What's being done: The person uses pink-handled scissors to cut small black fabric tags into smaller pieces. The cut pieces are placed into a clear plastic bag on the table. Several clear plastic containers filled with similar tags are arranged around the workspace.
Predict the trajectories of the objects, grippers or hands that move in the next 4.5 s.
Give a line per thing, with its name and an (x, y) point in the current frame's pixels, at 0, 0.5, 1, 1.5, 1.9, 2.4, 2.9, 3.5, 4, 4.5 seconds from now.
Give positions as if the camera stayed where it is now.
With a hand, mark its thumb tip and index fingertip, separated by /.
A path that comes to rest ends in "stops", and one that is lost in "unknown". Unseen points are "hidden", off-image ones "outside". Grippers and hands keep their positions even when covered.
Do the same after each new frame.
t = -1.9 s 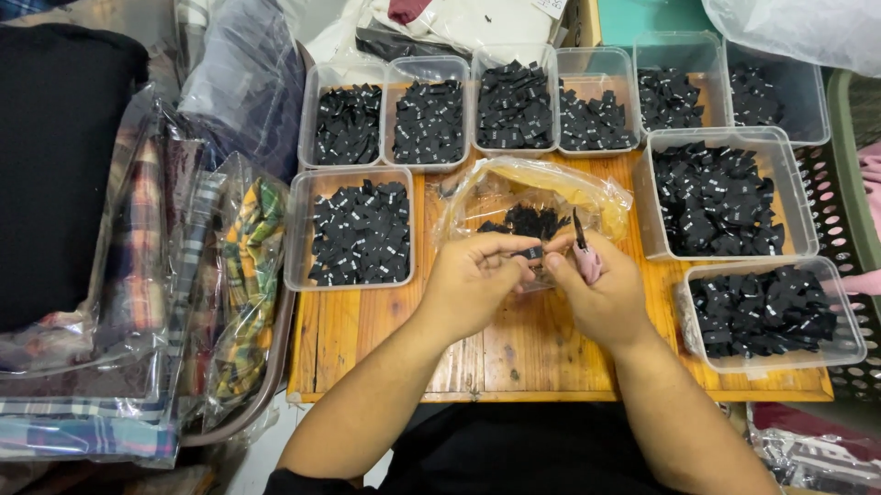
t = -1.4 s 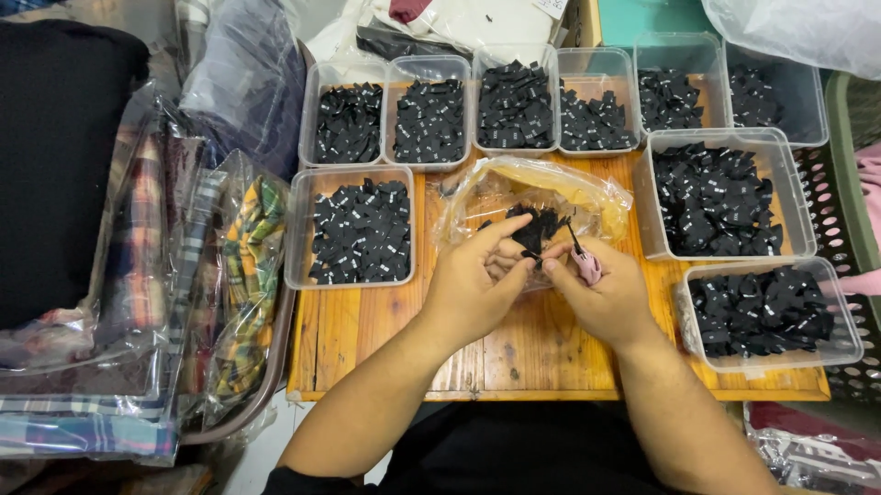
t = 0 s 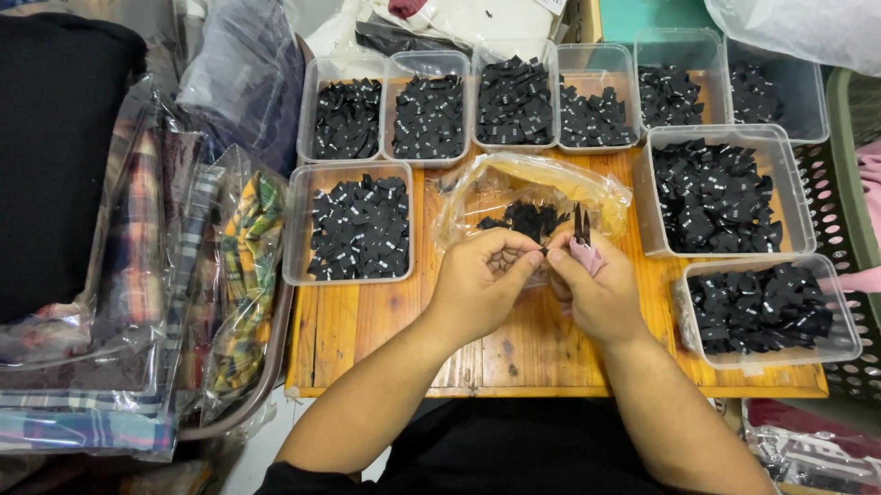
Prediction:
pink-handled thread snips: (586, 252) (587, 248) (565, 264) (554, 268) stops
left hand: (542, 250)/(543, 244) (545, 251)/(545, 245) (520, 237)/(525, 230) (520, 241)/(527, 237) (525, 244)/(530, 238) (526, 246)/(531, 242) (525, 248)/(530, 245) (532, 254)/(536, 253) stops
right hand: (553, 249)/(548, 249) (559, 244)/(549, 242) (573, 252)/(541, 268) (548, 268)/(544, 275) (546, 267)/(544, 276) (549, 268)/(547, 281) (554, 269)/(549, 281) (549, 270)/(543, 275) (546, 271)/(544, 280) (553, 270)/(548, 285)

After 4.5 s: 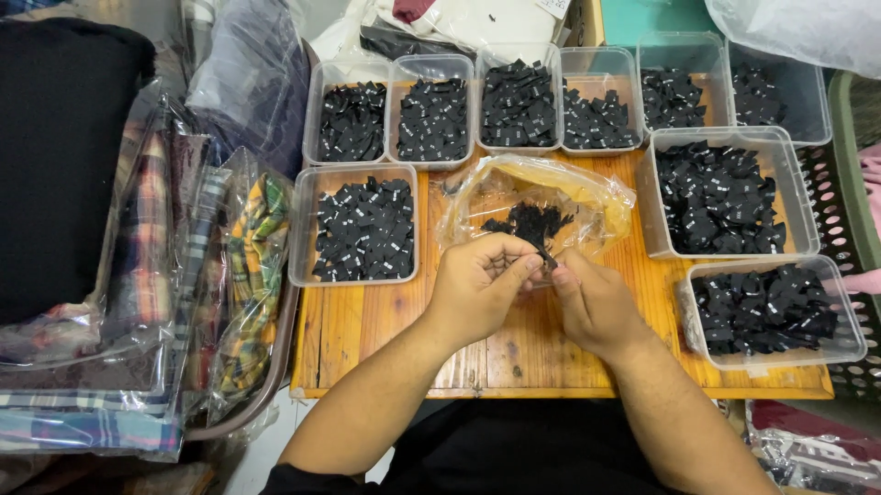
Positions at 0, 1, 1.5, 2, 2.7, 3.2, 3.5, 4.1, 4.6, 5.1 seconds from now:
pink-handled thread snips: (557, 271) (556, 270) (581, 264) (590, 273) (584, 279) (594, 274) (602, 263) (586, 266) (628, 282) (624, 294)
small black fabric tag: (541, 254) (540, 252) (533, 245) (521, 232) hidden hidden hidden hidden hidden hidden
left hand: (534, 255)/(539, 257) (535, 253)/(540, 254) (511, 240)/(541, 235) (518, 243)/(527, 223) (489, 146)/(490, 117) (519, 134)/(514, 117) outside/(676, 486) unknown
right hand: (558, 270)/(552, 285) (559, 269)/(553, 290) (589, 265)/(564, 275) (562, 276)/(560, 273) (555, 278)/(559, 271) (572, 267)/(570, 271) (584, 249)/(570, 253) (563, 263)/(559, 261) (625, 288)/(608, 281) (624, 288)/(576, 272)

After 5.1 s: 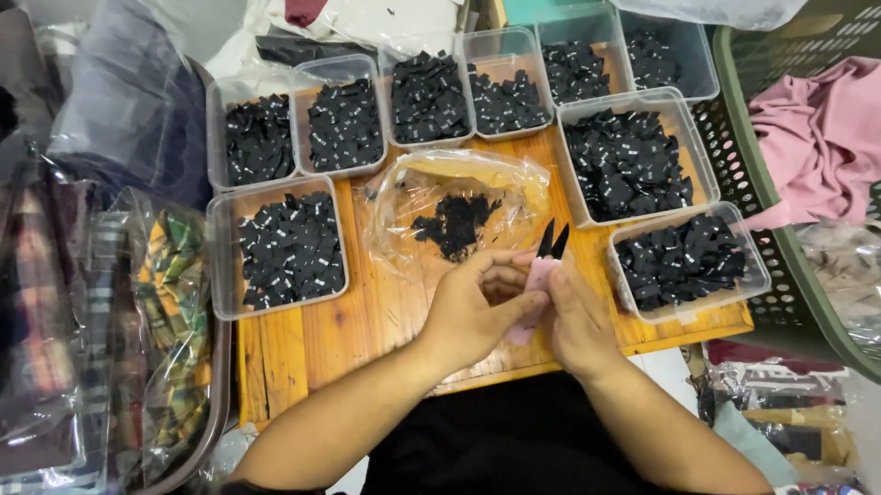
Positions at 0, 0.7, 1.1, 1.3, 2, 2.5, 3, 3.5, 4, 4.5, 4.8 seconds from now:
pink-handled thread snips: (541, 275) (463, 223) (432, 210) (435, 209) (424, 209) (449, 224) (447, 223) (449, 224) (453, 224) (455, 232) (453, 235)
left hand: (547, 298)/(530, 256) (462, 232)/(453, 221) (434, 219)/(415, 203) (441, 218)/(421, 203) (433, 219)/(409, 202) (451, 229)/(436, 211) (451, 228)/(438, 211) (455, 230)/(442, 214) (459, 230)/(444, 214) (460, 241)/(448, 224) (459, 246)/(447, 229)
right hand: (536, 270)/(493, 261) (492, 290)/(490, 292) (489, 266)/(495, 241) (468, 250)/(475, 233) (472, 241)/(474, 239) (612, 205)/(594, 152) (596, 211)/(575, 170) (603, 189)/(582, 170) (609, 196)/(596, 155) (608, 197)/(582, 172) (617, 181)/(590, 152)

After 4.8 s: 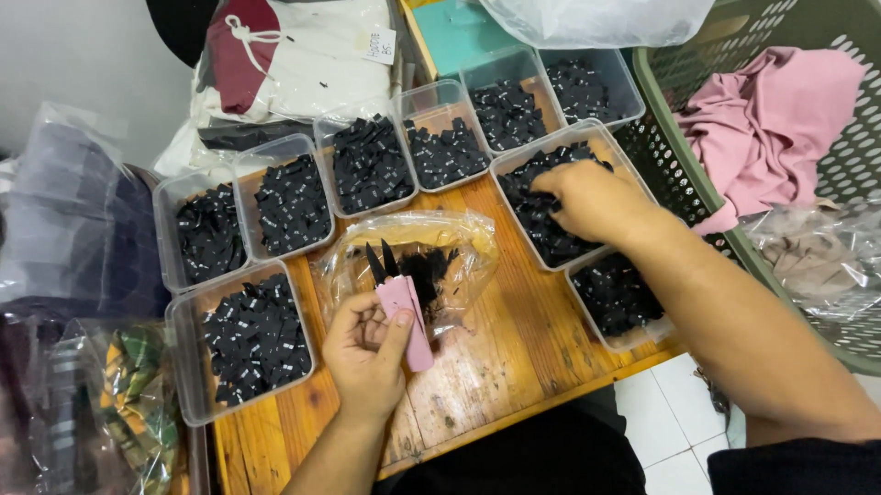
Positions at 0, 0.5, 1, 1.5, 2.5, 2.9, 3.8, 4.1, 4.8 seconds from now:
pink-handled thread snips: (399, 305) (393, 304) (368, 300) (366, 298) (341, 299) (336, 300) (338, 300) (338, 300) (453, 334)
handful of black fabric tags: hidden (571, 177) (580, 177) (595, 176) (476, 350) (467, 357) (465, 354) (475, 353) (475, 353)
left hand: (408, 315)/(393, 301) (400, 311)/(385, 297) (374, 305)/(361, 291) (372, 305)/(356, 290) (345, 304)/(326, 291) (340, 303)/(322, 291) (341, 305)/(325, 293) (339, 305)/(324, 293) (456, 352)/(441, 329)
right hand: (562, 211)/(532, 187) (572, 196)/(552, 171) (563, 199)/(557, 178) (581, 196)/(571, 178) (482, 367)/(461, 345) (491, 363)/(459, 344) (492, 361)/(474, 335) (503, 337)/(482, 327) (482, 332)/(464, 309)

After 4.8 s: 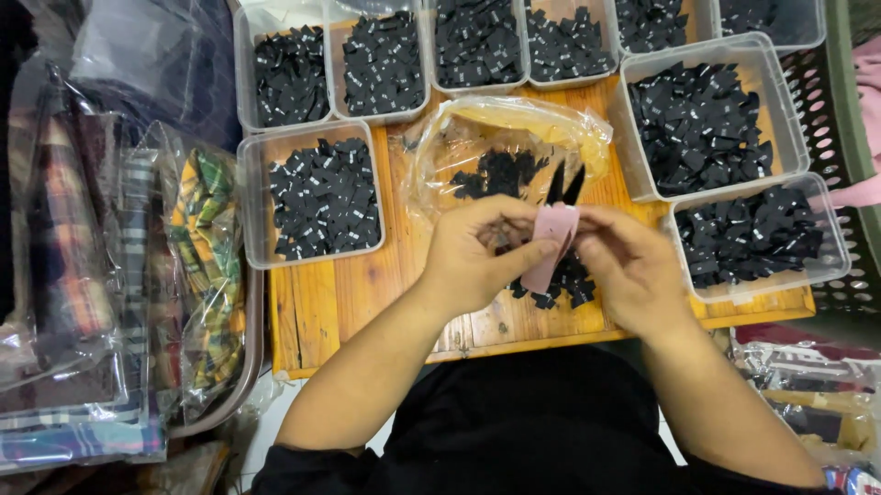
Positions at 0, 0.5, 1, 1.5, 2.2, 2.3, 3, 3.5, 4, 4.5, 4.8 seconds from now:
pink-handled thread snips: (555, 231) (575, 241) (544, 236) (526, 241) (603, 273) (614, 267) (673, 279) (669, 286) (616, 304) (600, 294) (600, 294)
left hand: (562, 246)/(551, 219) (578, 257)/(572, 223) (557, 246)/(541, 226) (555, 255)/(518, 234) (588, 282)/(558, 255) (596, 274)/(574, 250) (532, 301)/(540, 290) (536, 294)/(530, 300) (535, 294)/(529, 286) (532, 287)/(527, 270) (534, 273)/(531, 247)
right hand: (579, 238)/(566, 210) (569, 250)/(569, 205) (579, 253)/(585, 221) (522, 287)/(545, 213) (603, 261)/(562, 210) (613, 257)/(561, 229) (655, 274)/(640, 245) (673, 276)/(626, 259) (633, 289)/(581, 293) (605, 289)/(571, 283) (600, 293)/(575, 289)

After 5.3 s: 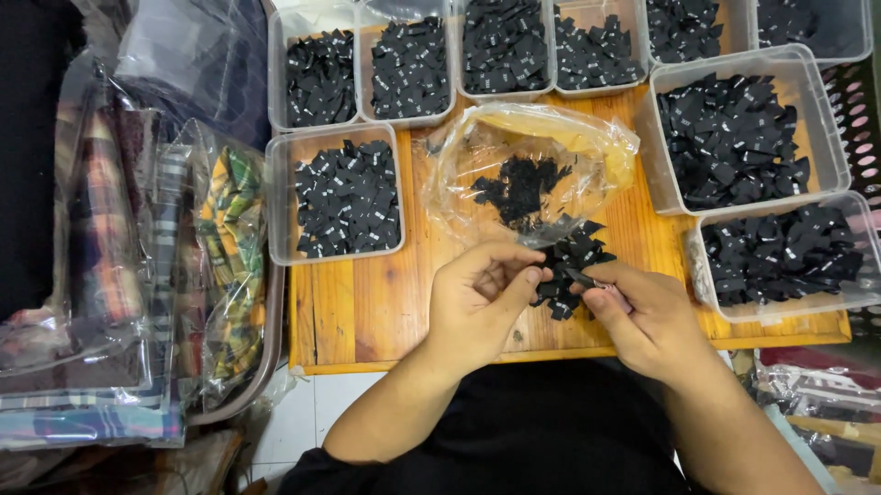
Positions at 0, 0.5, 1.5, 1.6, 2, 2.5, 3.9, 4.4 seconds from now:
pink-handled thread snips: (603, 292) (585, 280) (579, 279) (578, 278) (572, 274) (566, 271) (559, 248) (557, 253)
small black fabric tag: (541, 268) (539, 256) (540, 261) (539, 259) (536, 258) (533, 255) (533, 238) (530, 238)
left hand: (539, 271)/(545, 254) (535, 253)/(541, 244) (539, 258)/(544, 257) (538, 259)/(542, 257) (537, 258)/(539, 256) (535, 253)/(537, 248) (529, 239)/(533, 241) (527, 242)/(533, 237)
right hand: (589, 283)/(573, 282) (576, 280)/(567, 271) (575, 284)/(565, 280) (571, 284)/(564, 278) (568, 278)/(561, 276) (560, 271)/(557, 275) (553, 243)/(567, 271) (554, 243)/(561, 270)

